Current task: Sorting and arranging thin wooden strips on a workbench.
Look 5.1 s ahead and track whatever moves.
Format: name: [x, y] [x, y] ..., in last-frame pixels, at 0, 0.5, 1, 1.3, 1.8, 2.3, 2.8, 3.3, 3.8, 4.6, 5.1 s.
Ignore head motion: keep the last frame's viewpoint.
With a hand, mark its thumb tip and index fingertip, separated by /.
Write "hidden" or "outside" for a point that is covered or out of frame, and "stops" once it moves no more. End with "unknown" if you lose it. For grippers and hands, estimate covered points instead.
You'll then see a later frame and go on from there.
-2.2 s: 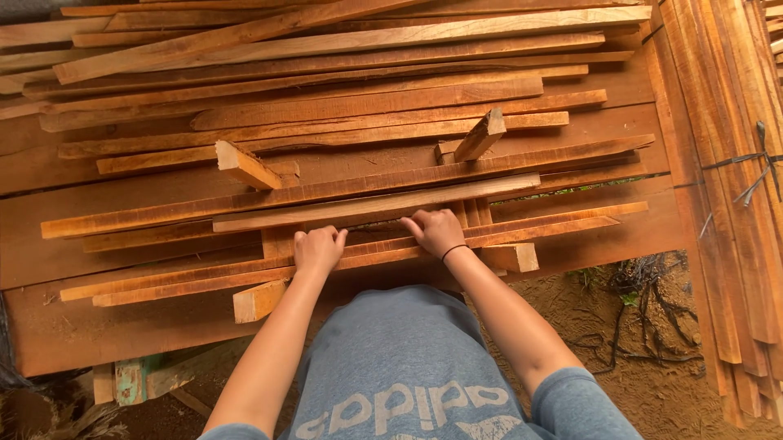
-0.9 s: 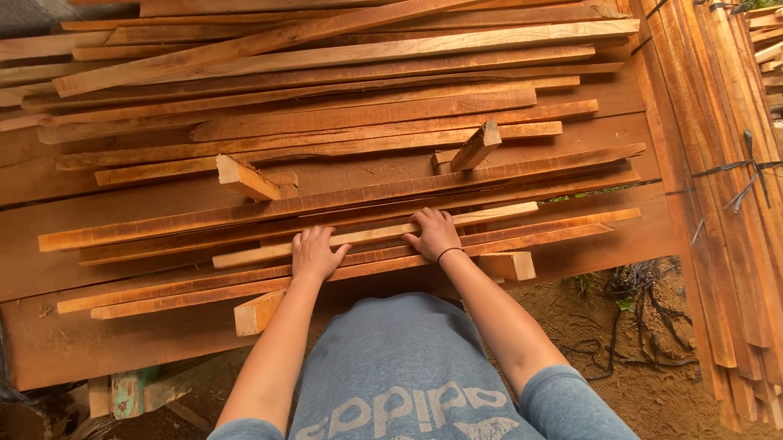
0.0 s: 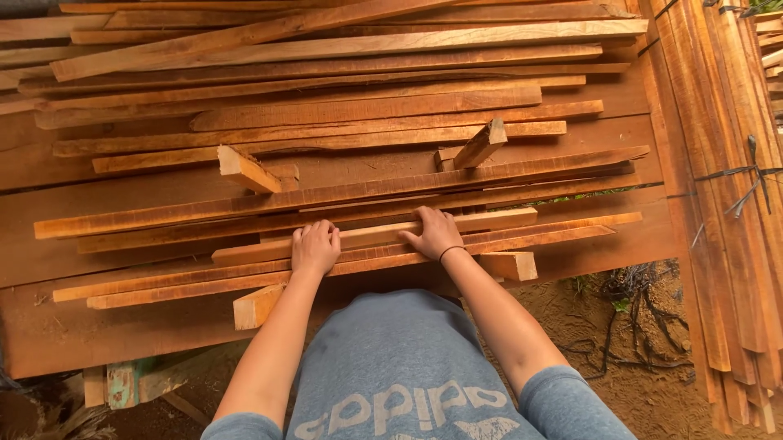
long orange wooden strip: [358, 215] [358, 215] [361, 221] [362, 230] [360, 243] [361, 251] [360, 247] [362, 244] [365, 252] [360, 248] [360, 248]
left hand: [336, 232]/[330, 232] [335, 232]/[331, 243] [347, 233]/[326, 215] [344, 230]/[328, 226] [340, 233]/[335, 230] [341, 252]/[337, 248] [340, 232]/[327, 218] [352, 249]/[339, 244] [356, 265]/[343, 252] [341, 228]/[334, 234] [346, 222]/[334, 227]
right hand: [404, 234]/[417, 219] [408, 227]/[415, 232] [400, 229]/[414, 203] [401, 226]/[417, 212] [401, 234]/[409, 228] [403, 248]/[410, 239] [399, 229]/[404, 210] [394, 242]/[406, 234] [399, 260]/[402, 242] [398, 224]/[404, 223] [401, 216]/[409, 203]

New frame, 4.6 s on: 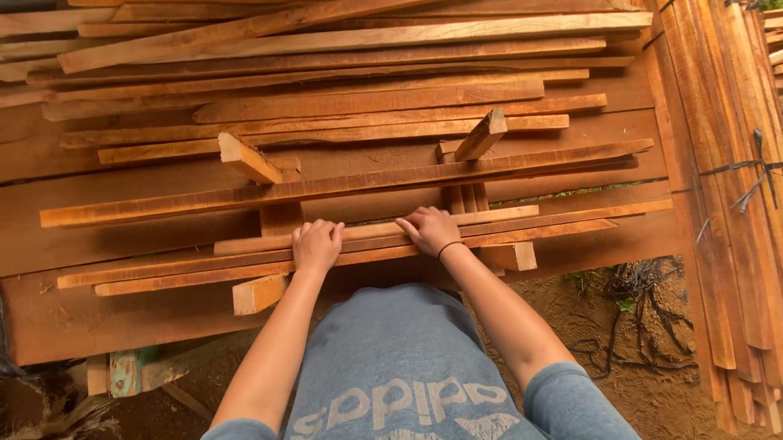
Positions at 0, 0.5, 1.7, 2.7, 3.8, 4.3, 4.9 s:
right hand: [400, 223]/[405, 222] [402, 215]/[410, 201] [402, 222]/[407, 214] [398, 225]/[407, 210] [397, 222]/[404, 215] [395, 221]/[407, 210] [398, 239]/[407, 225]

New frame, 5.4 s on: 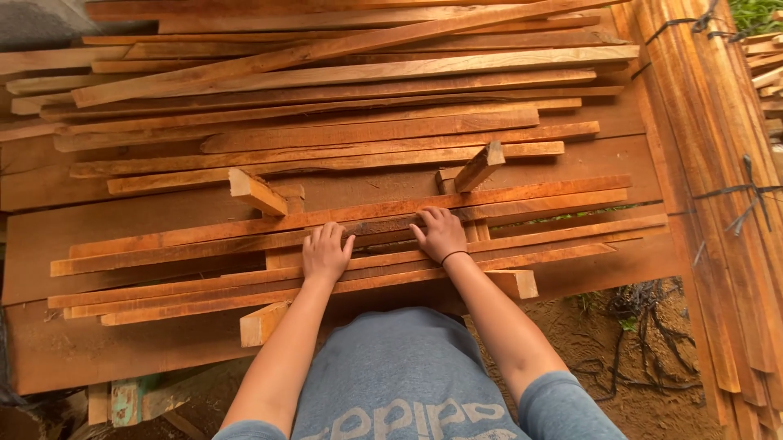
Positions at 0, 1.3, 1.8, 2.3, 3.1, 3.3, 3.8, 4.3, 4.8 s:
reddish wooden strip: [351, 213] [379, 212] [386, 212] [324, 217] [343, 228] [346, 230] [351, 232] [360, 248] [360, 253]
left hand: [352, 238]/[343, 231] [355, 239]/[346, 237] [355, 242]/[348, 230] [351, 241]/[337, 226] [353, 241]/[344, 224] [354, 240]/[343, 227] [353, 241]/[341, 227] [353, 243]/[342, 249] [353, 245]/[343, 255]
right hand: [412, 227]/[418, 213] [388, 221]/[391, 208] [391, 221]/[394, 211] [392, 221]/[395, 210] [396, 232]/[399, 218] [397, 239]/[401, 220] [398, 228]/[402, 220] [396, 230]/[410, 242] [392, 239]/[410, 249]

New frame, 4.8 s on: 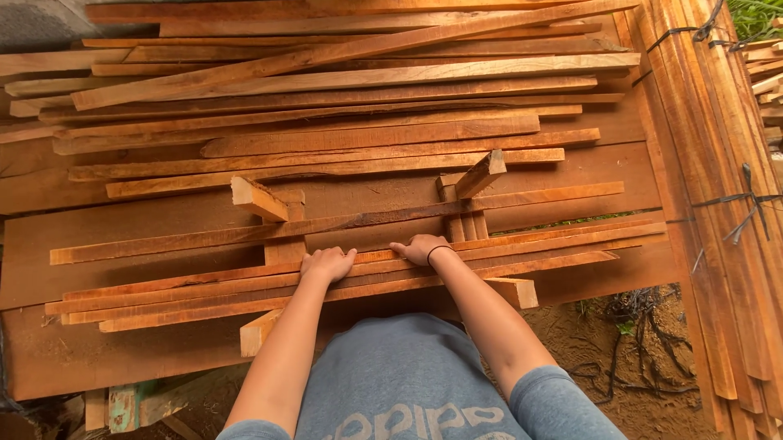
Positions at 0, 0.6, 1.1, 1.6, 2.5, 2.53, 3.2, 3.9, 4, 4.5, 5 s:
wooden strip with pointed end: [360, 290] [360, 290] [360, 290] [360, 290] [360, 290] [360, 290] [348, 292] [339, 278] [333, 275] [333, 285] [352, 257]
long orange wooden strip: [365, 277] [365, 277] [365, 277] [365, 277] [365, 277] [365, 277] [351, 281] [342, 267] [337, 264] [337, 275] [354, 246]
long wooden strip with dark patch: [340, 222] [340, 238] [340, 251] [341, 261] [333, 259] [335, 259] [336, 257] [329, 249] [323, 246] [323, 256] [335, 230]
reddish wooden strip: [358, 259] [356, 259] [356, 259] hidden hidden hidden [348, 262] [340, 253] [334, 250] [334, 261] [347, 234]
long brown wooden strip: [358, 269] [358, 269] [358, 269] [358, 269] [358, 269] [358, 269] [343, 272] [335, 257] [330, 253] [330, 265] [344, 237]
left hand: [352, 251]/[342, 261] [361, 246]/[331, 225] [337, 240]/[333, 248] [346, 259]/[342, 252] [351, 262]/[339, 242] [352, 262]/[338, 240] [351, 262]/[341, 254] [337, 308]/[350, 290] [337, 306]/[351, 289] [334, 291]/[348, 278] [340, 253]/[351, 248]
right hand: [391, 246]/[409, 254] [390, 239]/[408, 226] [400, 236]/[413, 236] [398, 257]/[405, 242] [397, 259]/[401, 243] [398, 257]/[402, 243] [398, 296]/[394, 247] [402, 280]/[387, 234] [401, 277]/[387, 232] [401, 291]/[387, 243] [407, 258]/[391, 212]

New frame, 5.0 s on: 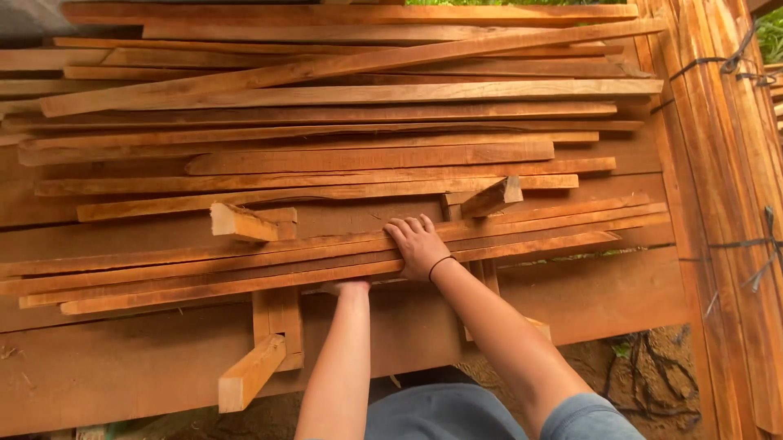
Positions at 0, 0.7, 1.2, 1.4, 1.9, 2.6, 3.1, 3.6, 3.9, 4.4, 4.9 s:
wooden strip with pointed end: [345, 273] [348, 273] [353, 292] [355, 301] [352, 306] stops
yellowish wooden strip: hidden hidden [332, 266] [332, 266] [332, 266] [332, 266] [330, 266] [333, 272] [338, 290] [339, 285] [337, 291]
long orange wooden strip: [347, 260] [352, 245] stops
long brown wooden strip: [338, 251] [345, 237] stops
left hand: [332, 265]/[344, 258] [346, 287]/[327, 261] [342, 295]/[331, 278] [337, 311]/[327, 288] [329, 319]/[324, 294] [347, 298]/[326, 302] [324, 288]/[308, 262] [324, 275]/[307, 262] [334, 290]/[323, 283] [340, 288]/[324, 274] [341, 313]/[326, 284]
right hand: [404, 275]/[389, 226] [397, 290]/[403, 246] [396, 295]/[408, 267] [402, 301]/[408, 277] [404, 305]/[407, 278] [393, 300]/[400, 291] [395, 281]/[413, 250] [409, 272]/[416, 249] [397, 294]/[409, 276] [394, 283]/[406, 267] [391, 306]/[402, 275]

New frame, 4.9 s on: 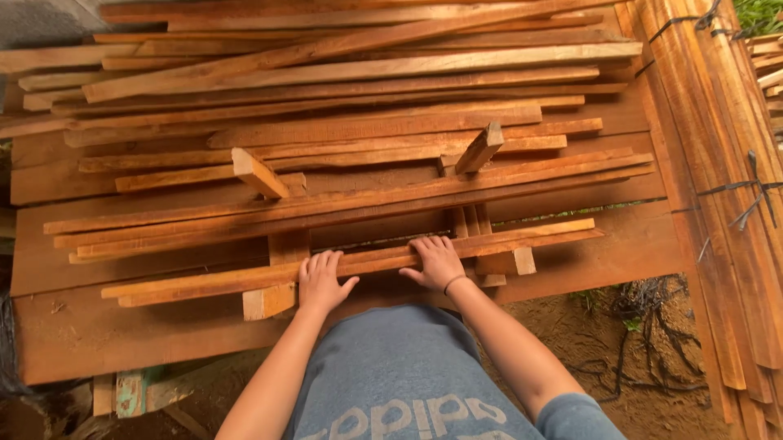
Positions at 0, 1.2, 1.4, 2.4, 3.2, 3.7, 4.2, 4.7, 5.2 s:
long orange wooden strip: [362, 216] [372, 239] [373, 244] [379, 249] stops
left hand: [354, 279]/[339, 254] [350, 257]/[333, 238] [348, 254]/[333, 243] [343, 259]/[333, 247] [347, 249]/[335, 240] [347, 256]/[338, 251] [348, 252]/[332, 233] [354, 242]/[330, 226] [352, 242]/[338, 228]
right hand: [401, 272]/[411, 244] [399, 253]/[413, 226] [404, 249]/[415, 230] [409, 254]/[418, 235] [406, 243]/[418, 231] [405, 255]/[412, 240] [401, 239]/[417, 215] [393, 235]/[416, 214] [399, 230]/[406, 213]

